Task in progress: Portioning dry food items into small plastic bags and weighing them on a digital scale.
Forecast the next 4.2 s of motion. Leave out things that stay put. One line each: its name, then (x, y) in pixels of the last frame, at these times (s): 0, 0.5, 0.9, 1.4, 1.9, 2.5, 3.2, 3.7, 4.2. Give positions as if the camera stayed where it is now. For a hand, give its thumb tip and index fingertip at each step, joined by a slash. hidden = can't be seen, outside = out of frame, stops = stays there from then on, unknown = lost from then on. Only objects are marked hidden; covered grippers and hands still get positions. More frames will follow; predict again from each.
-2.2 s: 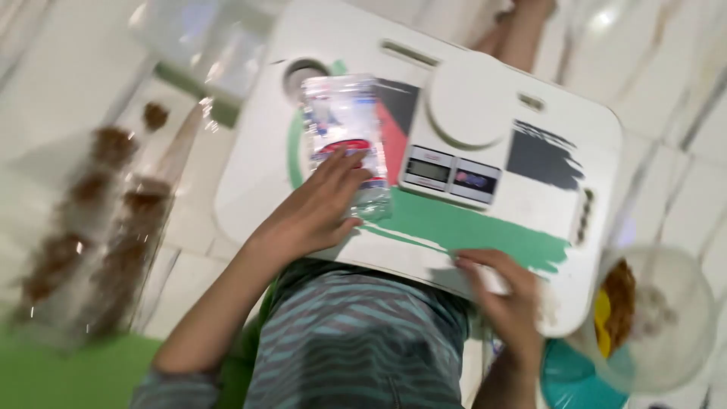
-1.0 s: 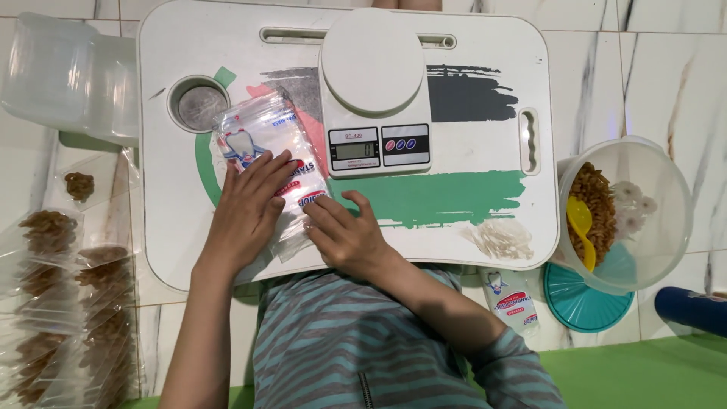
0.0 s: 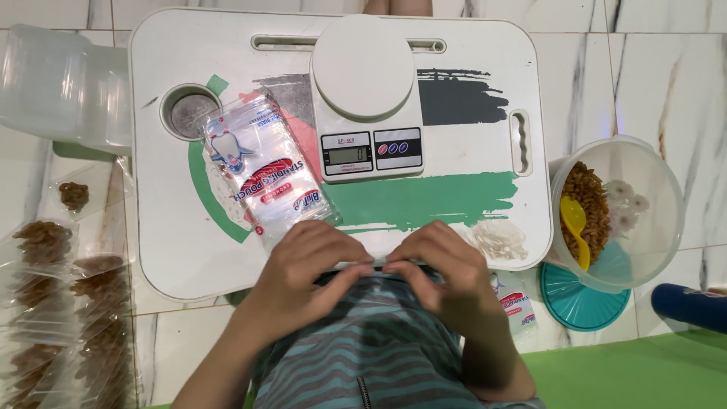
clear plastic pouch: (376, 266) (382, 260) (380, 261) (417, 220) (381, 231) (387, 231) (370, 209) (365, 217) (375, 207)
left hand: (370, 266)/(366, 265) (368, 256)/(362, 262) (362, 255)/(360, 256) (380, 298)/(354, 282) (387, 273)/(370, 271) (393, 292)/(378, 284) (399, 278)/(374, 275) (390, 279)/(387, 278) (390, 270)/(386, 273)
right hand: (387, 258)/(388, 261) (402, 250)/(396, 254) (400, 254)/(395, 260) (463, 238)/(466, 237) (387, 284)/(381, 276) (394, 296)/(393, 288) (409, 276)/(389, 261) (402, 274)/(401, 269) (401, 267)/(395, 248)

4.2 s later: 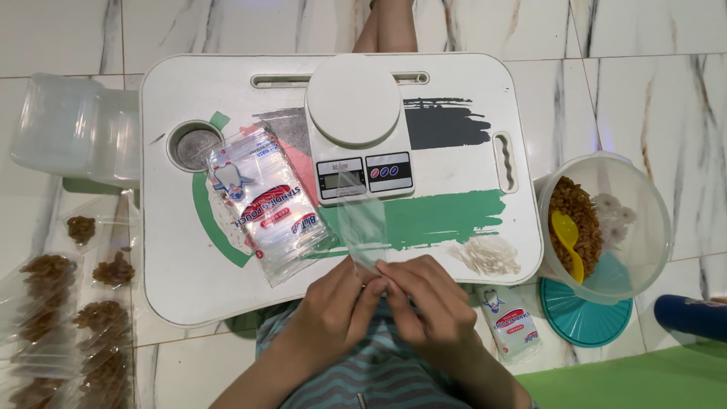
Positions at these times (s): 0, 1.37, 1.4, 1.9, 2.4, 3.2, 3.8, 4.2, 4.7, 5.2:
clear plastic pouch: (362, 227) (371, 269) (371, 269) (376, 260) (381, 252) (383, 254) (381, 248) (376, 237) (378, 234) (381, 232)
left hand: (379, 286)/(376, 289) (394, 293)/(374, 243) (393, 290)/(375, 242) (388, 274)/(401, 247) (308, 250)/(311, 248) (321, 261)/(330, 253) (319, 248)/(324, 240) (318, 242)/(319, 230) (318, 250)/(322, 232) (322, 247)/(321, 225)
right hand: (388, 282)/(382, 265) (393, 275)/(381, 276) (392, 275)/(379, 277) (384, 297)/(378, 288) (421, 286)/(425, 280) (437, 264)/(437, 268) (433, 262)/(433, 266) (422, 243)/(421, 246) (417, 237)/(415, 239) (411, 240)/(410, 240)

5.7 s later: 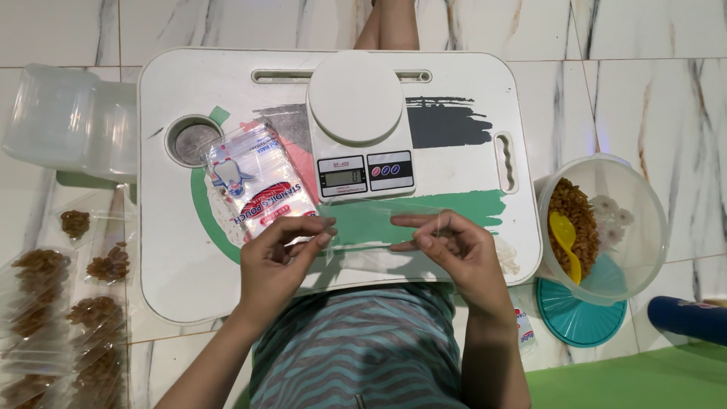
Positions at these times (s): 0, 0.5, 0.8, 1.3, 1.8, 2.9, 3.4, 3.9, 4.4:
clear plastic pouch: (383, 231) (368, 226) (369, 229) (365, 239) (369, 235) (365, 239) (368, 236) (369, 237) (374, 229)
left hand: (331, 236)/(322, 228) (312, 229)/(309, 225) (312, 242)/(309, 234) (301, 233)/(306, 224) (302, 232)/(303, 219) (300, 225)/(305, 220) (310, 231)/(305, 226) (304, 231)/(304, 219) (318, 232)/(315, 231)
right hand: (415, 236)/(412, 236) (404, 238)/(403, 238) (404, 238)/(404, 239) (402, 246)/(402, 246) (418, 240)/(421, 241) (397, 247)/(398, 246) (403, 239)/(401, 239) (403, 239)/(403, 241) (412, 234)/(408, 236)

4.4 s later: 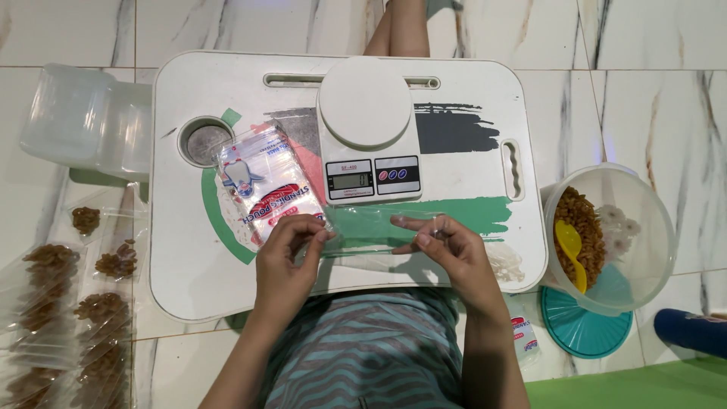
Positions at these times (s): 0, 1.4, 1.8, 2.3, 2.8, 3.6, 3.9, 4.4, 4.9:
clear plastic pouch: (381, 231) (378, 240) (377, 234) (399, 248) (324, 261) (321, 257) (343, 249) (353, 247) (352, 247)
yellow plastic spoon: (569, 244) (569, 244) (569, 244) (569, 244) (577, 244) (598, 231) (588, 216) (442, 212) (410, 213)
left hand: (325, 232)/(322, 231) (319, 243)/(323, 239) (370, 274)/(351, 230) (413, 264)/(403, 222) (347, 294)/(327, 212) (342, 290)/(310, 209) (355, 256)/(337, 204) (380, 258)/(334, 204) (391, 263)/(337, 204)
right hand: (418, 236)/(415, 238) (425, 244)/(422, 249) (410, 244)/(396, 239) (535, 227)/(490, 244) (584, 269)/(589, 272) (607, 264)/(599, 265) (617, 267)/(612, 260) (515, 264)/(504, 237) (489, 270)/(480, 235)

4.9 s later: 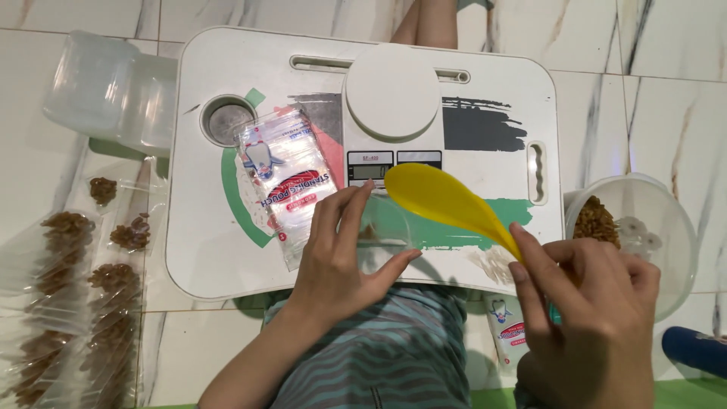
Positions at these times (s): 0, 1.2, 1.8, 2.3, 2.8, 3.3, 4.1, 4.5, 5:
clear plastic pouch: (381, 231) (391, 236) (381, 234) (410, 242) (401, 229) (390, 232) (391, 233) (398, 236) (416, 232)
yellow plastic spoon: (443, 200) (589, 246) (628, 235) (531, 207) (488, 201) (633, 245) (600, 244) (599, 213) (491, 208)
left hand: (418, 250)/(370, 185) (411, 262)/(386, 190) (404, 263)/(385, 193) (443, 262)/(428, 189) (432, 259)/(395, 185) (419, 252)/(396, 190) (414, 257)/(394, 193) (427, 260)/(410, 196) (443, 254)/(420, 188)
right hand: (520, 265)/(517, 228) (602, 273)/(604, 291) (659, 281)/(643, 282) (618, 266)/(610, 247) (566, 264)/(577, 238) (653, 286)/(643, 292) (622, 279)/(612, 281) (655, 270)/(642, 276) (574, 254)/(567, 237)

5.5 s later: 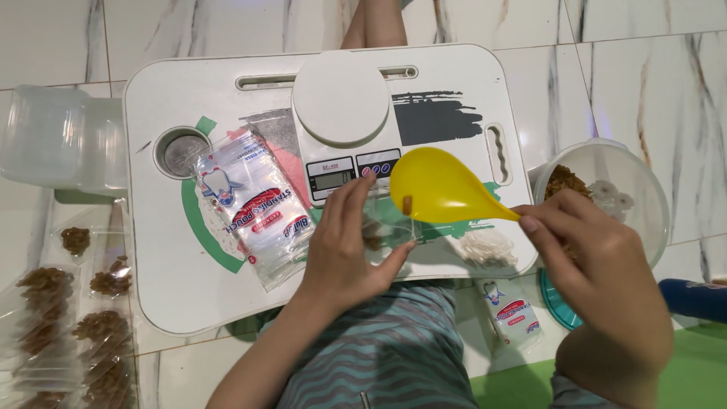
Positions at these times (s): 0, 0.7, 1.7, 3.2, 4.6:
clear plastic pouch: (384, 227) (345, 62) (347, 62) (334, 105) (315, 103)
yellow plastic spoon: (443, 190) (613, 189) (626, 202) (611, 209) (612, 213)
left hand: (412, 243)/(372, 177) (375, 72)/(331, 9) (377, 66)/(325, 7) (266, 95)/(250, 91) (240, 95)/(230, 98)
right hand: (526, 228)/(513, 209) (656, 234)/(635, 235) (661, 245)/(656, 251) (648, 249)/(631, 251) (646, 254)/(633, 260)

